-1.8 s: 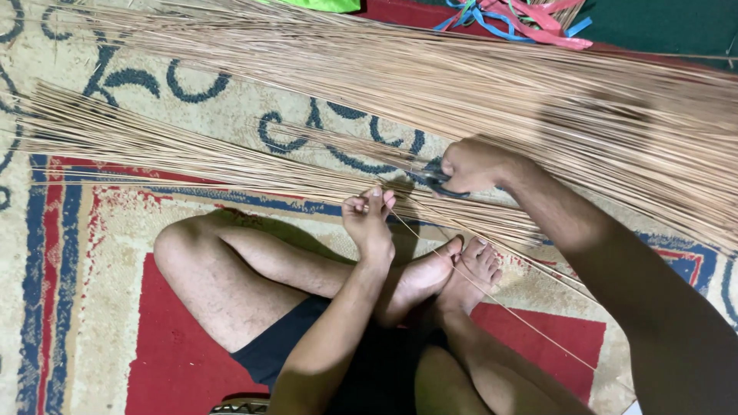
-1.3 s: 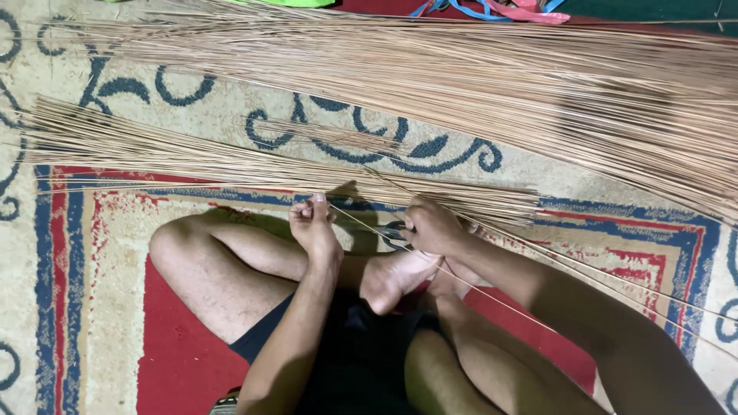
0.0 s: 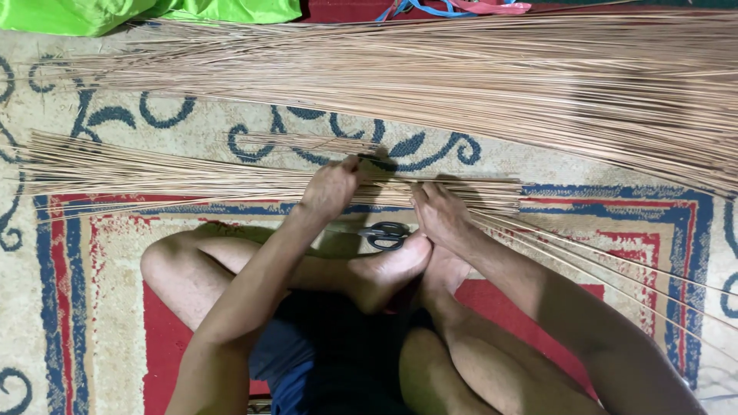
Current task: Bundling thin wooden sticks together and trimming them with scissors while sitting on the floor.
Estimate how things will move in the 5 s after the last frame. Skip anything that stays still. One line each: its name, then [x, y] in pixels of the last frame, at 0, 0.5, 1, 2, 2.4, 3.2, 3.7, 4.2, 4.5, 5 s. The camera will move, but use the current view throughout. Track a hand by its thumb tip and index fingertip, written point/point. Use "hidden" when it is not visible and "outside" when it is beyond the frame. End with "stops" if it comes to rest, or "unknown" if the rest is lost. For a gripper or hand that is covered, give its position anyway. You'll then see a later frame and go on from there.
few thin wooden sticks: [525, 239] [526, 235] [485, 201] [354, 179] hidden hidden hidden hidden hidden hidden
left hand: [345, 188]/[355, 188] [364, 199]/[371, 195] [342, 202]/[341, 190] [301, 187]/[304, 184] [391, 192]/[392, 188] [386, 192]/[393, 189] [393, 194]/[404, 184] [384, 201]/[399, 193] [384, 198]/[397, 191] [396, 204]/[399, 174]
right hand: [415, 204]/[414, 193] [392, 206]/[392, 203] [410, 197]/[411, 196] [446, 185]/[445, 182] [413, 192]/[409, 187] [503, 132]/[494, 158] [479, 196]/[475, 190] [468, 200]/[463, 188] [466, 201]/[462, 190] [560, 186]/[547, 170]

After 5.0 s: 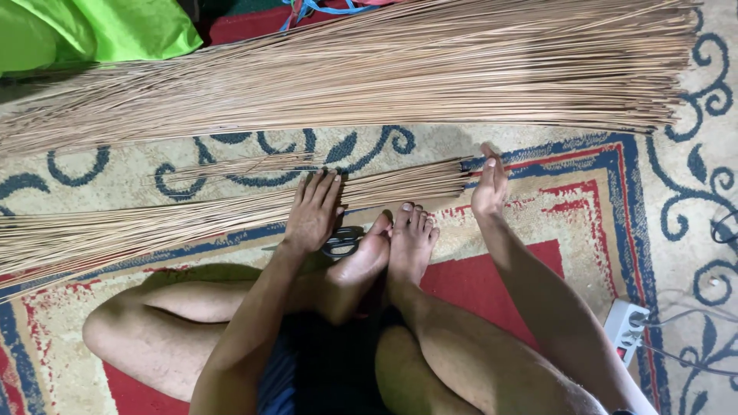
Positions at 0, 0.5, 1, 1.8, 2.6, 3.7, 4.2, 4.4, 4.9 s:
left hand: [344, 207]/[340, 177] [345, 206]/[349, 183] [348, 209]/[350, 184] [347, 208]/[350, 182] [236, 176]/[238, 171] [175, 178]/[155, 143] [198, 184]/[175, 149] [196, 187]/[165, 142] [230, 114]/[220, 106]
right hand: [493, 156]/[480, 143] [484, 169]/[477, 152] [482, 171]/[481, 154] [457, 189]/[460, 179] [313, 161]/[311, 152] [312, 166]/[301, 138] [328, 161]/[315, 143] [328, 153]/[314, 134] [278, 99]/[276, 91]

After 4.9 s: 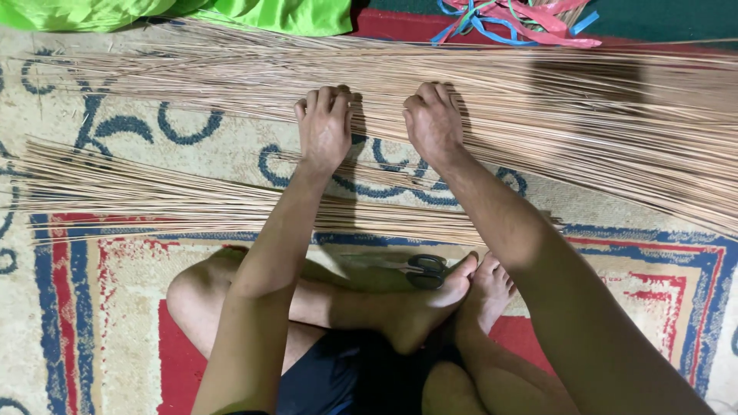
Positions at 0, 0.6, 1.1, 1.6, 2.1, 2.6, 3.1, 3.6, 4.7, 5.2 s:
few thin wooden sticks: hidden hidden [410, 176] [459, 202] [450, 202] [432, 204] [438, 208] [428, 210] [451, 213] [452, 213]
left hand: [350, 115]/[345, 106] [345, 107]/[346, 99] [359, 183]/[366, 176] [442, 204]/[450, 202] [405, 214]/[412, 206] [413, 207]/[413, 208] [429, 211]/[433, 210] [413, 216]/[428, 212] [430, 220]/[444, 215] [432, 220]/[448, 212]
right hand: [406, 115]/[409, 108] [404, 119]/[410, 115] [456, 181]/[456, 177] [472, 209]/[472, 204] [496, 207]/[496, 203] [539, 217]/[537, 209] [574, 227]/[570, 221] [554, 228]/[549, 219] [605, 216]/[625, 199] [606, 212]/[641, 197]

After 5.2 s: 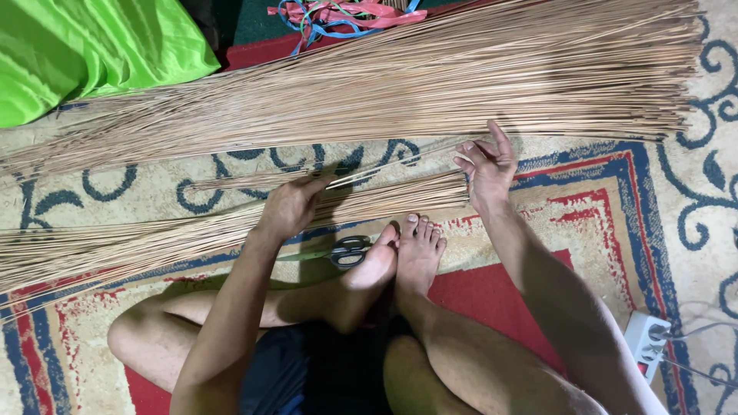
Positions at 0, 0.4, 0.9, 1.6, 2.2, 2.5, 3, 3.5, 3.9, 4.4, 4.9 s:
few thin wooden sticks: [332, 184] [330, 185] [327, 183] [323, 183] [325, 185] [343, 186] [343, 190] [362, 192] [362, 191] [392, 193] [444, 196]
left hand: [315, 195]/[330, 185] [308, 199]/[319, 199] [310, 195]/[315, 201] [308, 190]/[330, 182] [307, 189]/[314, 202] [333, 196]/[336, 202] [308, 214]/[315, 210] [334, 210]/[342, 203] [328, 213]/[331, 213] [322, 210]/[330, 205] [307, 217]/[309, 216]
right hand: [466, 143]/[491, 122] [474, 142]/[484, 131] [467, 139]/[487, 125] [470, 141]/[483, 130] [471, 147]/[485, 135] [398, 183]/[387, 165] [411, 193]/[410, 192] [382, 196]/[380, 194] [378, 198]/[373, 193] [370, 201]/[371, 201] [380, 206]/[384, 209]

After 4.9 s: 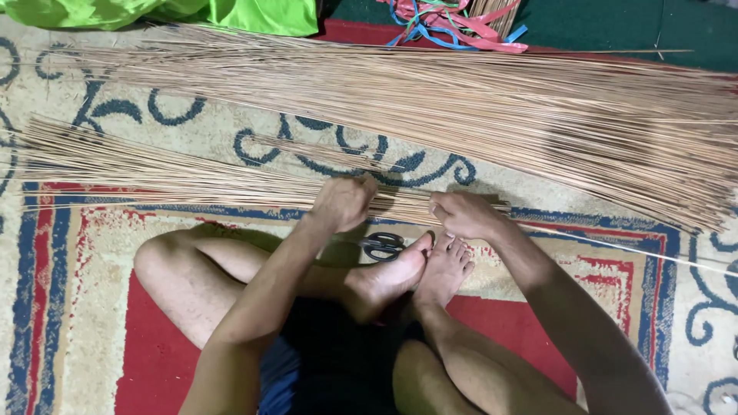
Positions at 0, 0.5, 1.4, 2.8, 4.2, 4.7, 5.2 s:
black-handled scissors: [375, 244] [375, 244] [375, 244] [368, 248] [407, 166] stops
few thin wooden sticks: [502, 222] [522, 221] [512, 234] [500, 244] [465, 266] stops
left hand: [361, 202]/[362, 201] [350, 201]/[347, 204] [326, 172]/[333, 155] [323, 169]/[331, 155] [348, 175]/[361, 168] stops
right hand: [437, 213]/[437, 217] [443, 214]/[442, 222] [391, 198]/[391, 201] [369, 256]/[374, 241] [404, 177]/[430, 168] [406, 167]/[422, 164] [411, 166]/[431, 164]

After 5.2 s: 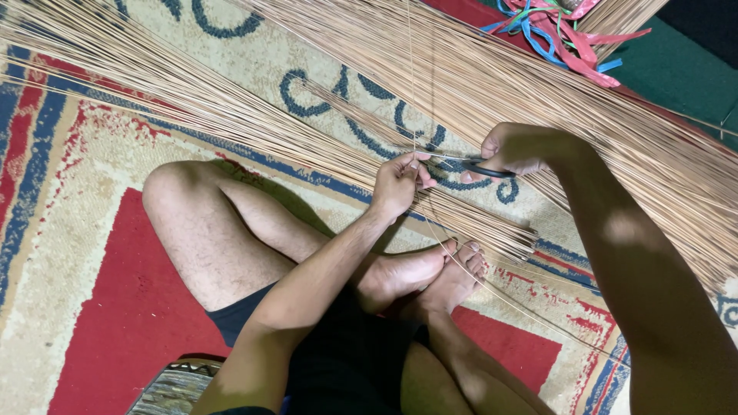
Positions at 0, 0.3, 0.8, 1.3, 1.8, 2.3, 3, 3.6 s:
black-handled scissors: [473, 166] [464, 167] [450, 168] [433, 173] [398, 229] stops
few thin wooden sticks: [507, 297] [505, 301] [502, 306] [503, 303] [490, 297] [533, 263] [543, 243] [530, 240]
left hand: [413, 164]/[429, 158] [407, 165]/[423, 160] [403, 170]/[419, 168] [397, 188]/[413, 183] [343, 170]/[354, 162] [316, 122]/[308, 114] [395, 164]/[393, 171] [410, 190]/[420, 189]
right hand: [481, 175]/[501, 179] [475, 174]/[496, 176] [472, 178]/[479, 184] [446, 192]/[458, 188] [408, 229]/[415, 227] [448, 211]/[442, 217] [479, 219]/[473, 218] [472, 205]/[464, 202]

